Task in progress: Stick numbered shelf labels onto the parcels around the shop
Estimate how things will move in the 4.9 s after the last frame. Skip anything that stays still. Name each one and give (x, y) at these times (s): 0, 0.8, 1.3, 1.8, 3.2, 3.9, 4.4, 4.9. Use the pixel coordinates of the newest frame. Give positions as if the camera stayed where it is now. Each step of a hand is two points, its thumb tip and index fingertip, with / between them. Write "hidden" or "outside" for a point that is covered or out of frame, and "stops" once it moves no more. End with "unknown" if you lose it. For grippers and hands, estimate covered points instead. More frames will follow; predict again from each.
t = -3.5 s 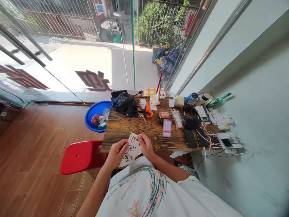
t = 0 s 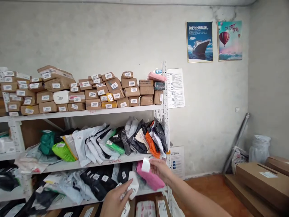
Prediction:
long strip of numbered labels: (131, 190) (130, 125) (135, 117) (138, 116) (137, 115) (138, 113) (136, 105) (133, 110)
white label 2010: (146, 165) (146, 99) stops
white label 2011: hidden (134, 121) (141, 110) (143, 105) (147, 89) stops
white label 2012: hidden hidden hidden hidden (144, 99) (140, 92) (141, 87) (145, 82)
white label 2013: hidden hidden hidden hidden hidden hidden (142, 92) (140, 100)
left hand: (131, 189)/(133, 179) (132, 118)/(132, 119) (139, 108)/(139, 106) (142, 103)/(141, 105) (142, 99)/(141, 95) (140, 92)/(141, 92) (141, 94)/(141, 94) (137, 101)/(137, 103)
right hand: (149, 158)/(149, 161) (142, 104)/(143, 100) (140, 108)/(141, 107) (142, 102)/(143, 102) (143, 99)/(144, 99) (140, 90)/(141, 91) (141, 86)/(142, 86) (145, 82)/(147, 80)

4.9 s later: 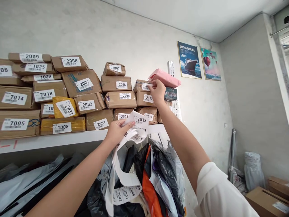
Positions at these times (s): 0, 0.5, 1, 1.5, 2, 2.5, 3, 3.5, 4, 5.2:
long strip of numbered labels: (123, 148) (120, 177) (87, 190) (116, 185) (138, 206) (185, 193) (190, 179) (184, 171) (183, 174) (183, 171)
white label 2013: (141, 121) (131, 156) (94, 160) (137, 149) (163, 153) (179, 152) (175, 138) (180, 113) (172, 115) (178, 115)
white label 2014: hidden hidden hidden (133, 158) (158, 163) (182, 163) (180, 147) (178, 137) (178, 140) (180, 132)
white label 2015: hidden hidden hidden (128, 168) (153, 172) (182, 172) (181, 158) (177, 147) (177, 150) (178, 141)
white label 2001: hidden hidden hidden hidden hidden (186, 184) (188, 171) (180, 157) (180, 161) (179, 152)
white label 2002: hidden hidden hidden hidden hidden (190, 195) (195, 185) (184, 168) (183, 173) (182, 162)
left hand: (136, 123)/(133, 127) (122, 154)/(122, 158) (98, 159)/(101, 158) (124, 184)/(118, 154) (142, 179)/(140, 172) (156, 156)/(156, 153) (173, 140)/(170, 141) (175, 144)/(172, 146) (174, 149)/(171, 148) (176, 137)/(171, 133)
right hand: (150, 85)/(152, 81) (126, 88)/(123, 86) (99, 152)/(96, 137) (142, 144)/(144, 144) (164, 144)/(164, 146) (175, 148)/(173, 144) (176, 134)/(174, 133) (179, 112)/(179, 112) (171, 114)/(174, 114) (176, 131)/(174, 128)

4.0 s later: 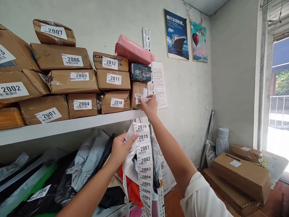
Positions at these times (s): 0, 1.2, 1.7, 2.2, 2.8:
long strip of numbered labels: (144, 162) (140, 161) (135, 148) (126, 158) (133, 159)
white label 2014: (141, 127) (137, 118) (137, 87) (141, 73) (142, 71)
white label 2015: (143, 137) (139, 128) (137, 100) (131, 103) (132, 96)
white label 2001: (144, 149) (140, 140) (136, 111) (131, 115) (133, 108)
white label 2002: (145, 160) (140, 152) (136, 124) (130, 128) (133, 122)
left hand: (138, 137)/(138, 136) (137, 124)/(135, 120) (136, 103)/(128, 110) (130, 108)/(120, 116) (129, 101)/(127, 98)
right hand: (141, 98)/(146, 97) (135, 117)/(136, 114) (141, 84)/(139, 84) (143, 71)/(145, 63) (134, 97)/(134, 93)

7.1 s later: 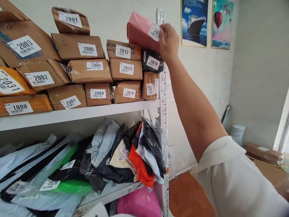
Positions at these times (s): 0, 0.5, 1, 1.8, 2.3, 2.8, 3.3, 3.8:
long strip of numbered labels: hidden outside outside (145, 185) (133, 184) (114, 174) stops
white label 2001: hidden (118, 183) hidden hidden hidden (123, 153) (123, 152) hidden
white label 2002: hidden (119, 199) hidden hidden hidden (118, 158) (118, 157) (120, 156)
cream mailer bag: (122, 158) (122, 158) (122, 158) (129, 142) (119, 145) (119, 137) stops
black mailer bag: (131, 136) (131, 136) (131, 136) (143, 130) (121, 134) stops
right hand: (163, 29)/(161, 26) (121, 200)/(118, 170) (168, 173)/(166, 171) (149, 160)/(146, 163) (142, 165)/(138, 167) (122, 153)/(122, 153) (123, 154)/(124, 152) (125, 152)/(124, 156)

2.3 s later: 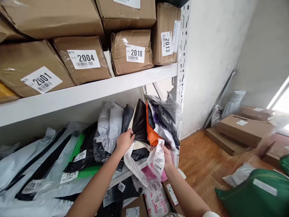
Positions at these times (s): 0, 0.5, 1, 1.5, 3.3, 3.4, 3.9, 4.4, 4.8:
long strip of numbered labels: (156, 164) (134, 159) (133, 157) (134, 158) hidden (148, 173) (154, 164) (147, 158) (151, 158)
white label 2002: hidden (135, 144) (134, 142) (135, 141) (149, 143) (149, 143) hidden hidden hidden
cream mailer bag: (132, 130) (132, 122) stops
orange mailer bag: (152, 130) (152, 130) (152, 130) (152, 130) (151, 141) (151, 142) (146, 148) (143, 147) (143, 147)
left hand: (134, 134)/(133, 134) (132, 135)/(136, 131) (136, 135)/(135, 132) (136, 132)/(135, 131) (148, 141)/(147, 137) (148, 139)/(146, 133) (143, 133)/(144, 133) (148, 129)/(146, 126) (148, 127)/(147, 126)
right hand: (161, 145)/(157, 147) (136, 137)/(135, 137) (137, 137)/(138, 135) (139, 135)/(138, 138) unknown

